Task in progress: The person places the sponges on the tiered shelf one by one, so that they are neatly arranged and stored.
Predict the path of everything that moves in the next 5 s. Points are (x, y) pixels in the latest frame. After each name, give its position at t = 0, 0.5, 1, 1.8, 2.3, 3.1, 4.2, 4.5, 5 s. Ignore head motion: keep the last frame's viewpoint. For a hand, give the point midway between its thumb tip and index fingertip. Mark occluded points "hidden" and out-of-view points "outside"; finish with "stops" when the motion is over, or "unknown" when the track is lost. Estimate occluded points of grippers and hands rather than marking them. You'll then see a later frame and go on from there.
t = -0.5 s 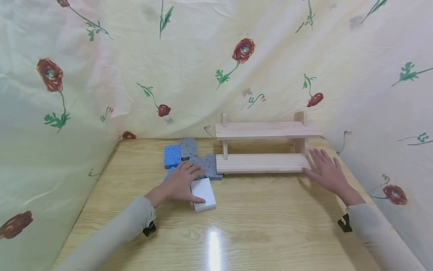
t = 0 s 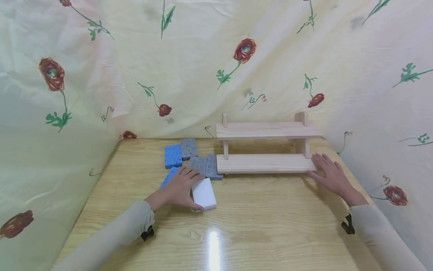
white sponge: (204, 193) (203, 194) (202, 193) (201, 193) (203, 193) (219, 169) (254, 141) (263, 135) (271, 130)
left hand: (211, 192) (208, 194) (207, 193) (206, 193) (208, 191) (223, 169) (257, 143) (266, 135) (274, 130)

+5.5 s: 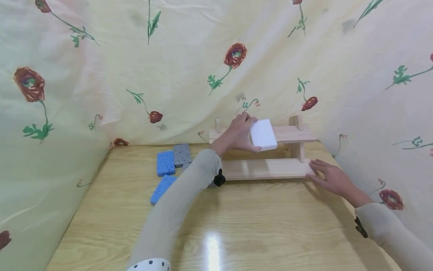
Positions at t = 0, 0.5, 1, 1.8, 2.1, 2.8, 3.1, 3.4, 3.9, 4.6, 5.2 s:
white sponge: (264, 135) (271, 133) (274, 130) stops
left hand: (267, 135) (273, 132) (276, 130) (276, 132) (277, 130) (277, 131) (276, 131) (274, 132) (265, 140) (241, 157) (218, 169)

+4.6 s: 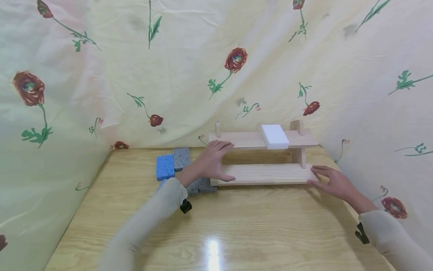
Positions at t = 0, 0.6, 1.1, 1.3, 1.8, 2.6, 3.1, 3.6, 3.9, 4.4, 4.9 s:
gray speckled sponge: (208, 184) (208, 184) (205, 178) (204, 178) (202, 178) (201, 176) (199, 172) (198, 168) (198, 168) (201, 169) (208, 170)
left hand: (241, 161) (218, 173) (211, 177) (211, 177) (207, 176) (206, 174) (203, 170) (202, 167) (202, 167) (206, 168) (211, 168)

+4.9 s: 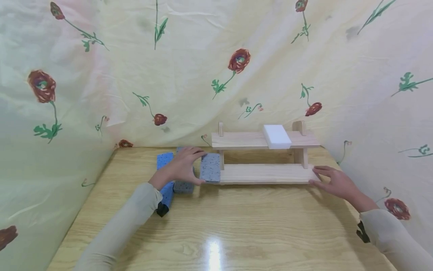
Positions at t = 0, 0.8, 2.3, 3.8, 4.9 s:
gray speckled sponge: (210, 168) (226, 158) (237, 141) (251, 132) (253, 136)
left hand: (213, 167) (228, 158) (240, 140) (254, 131) (256, 135)

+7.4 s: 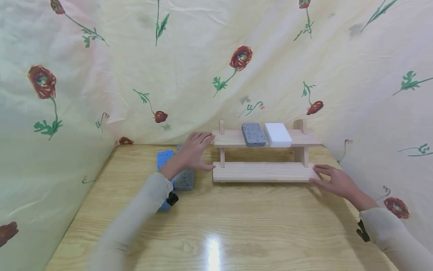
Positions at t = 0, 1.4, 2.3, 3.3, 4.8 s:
left hand: (222, 151) (188, 175) (187, 177) (188, 179) (191, 171)

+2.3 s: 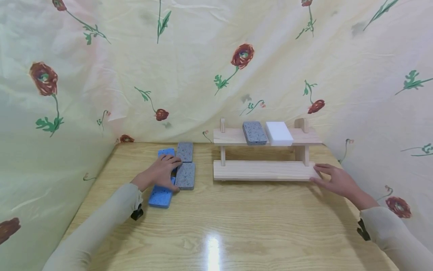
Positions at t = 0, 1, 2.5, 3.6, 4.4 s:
gray speckled sponge: (185, 175) (186, 177) (188, 172) (199, 149) (213, 137)
left hand: (188, 175) (189, 177) (191, 169) (202, 148) (215, 137)

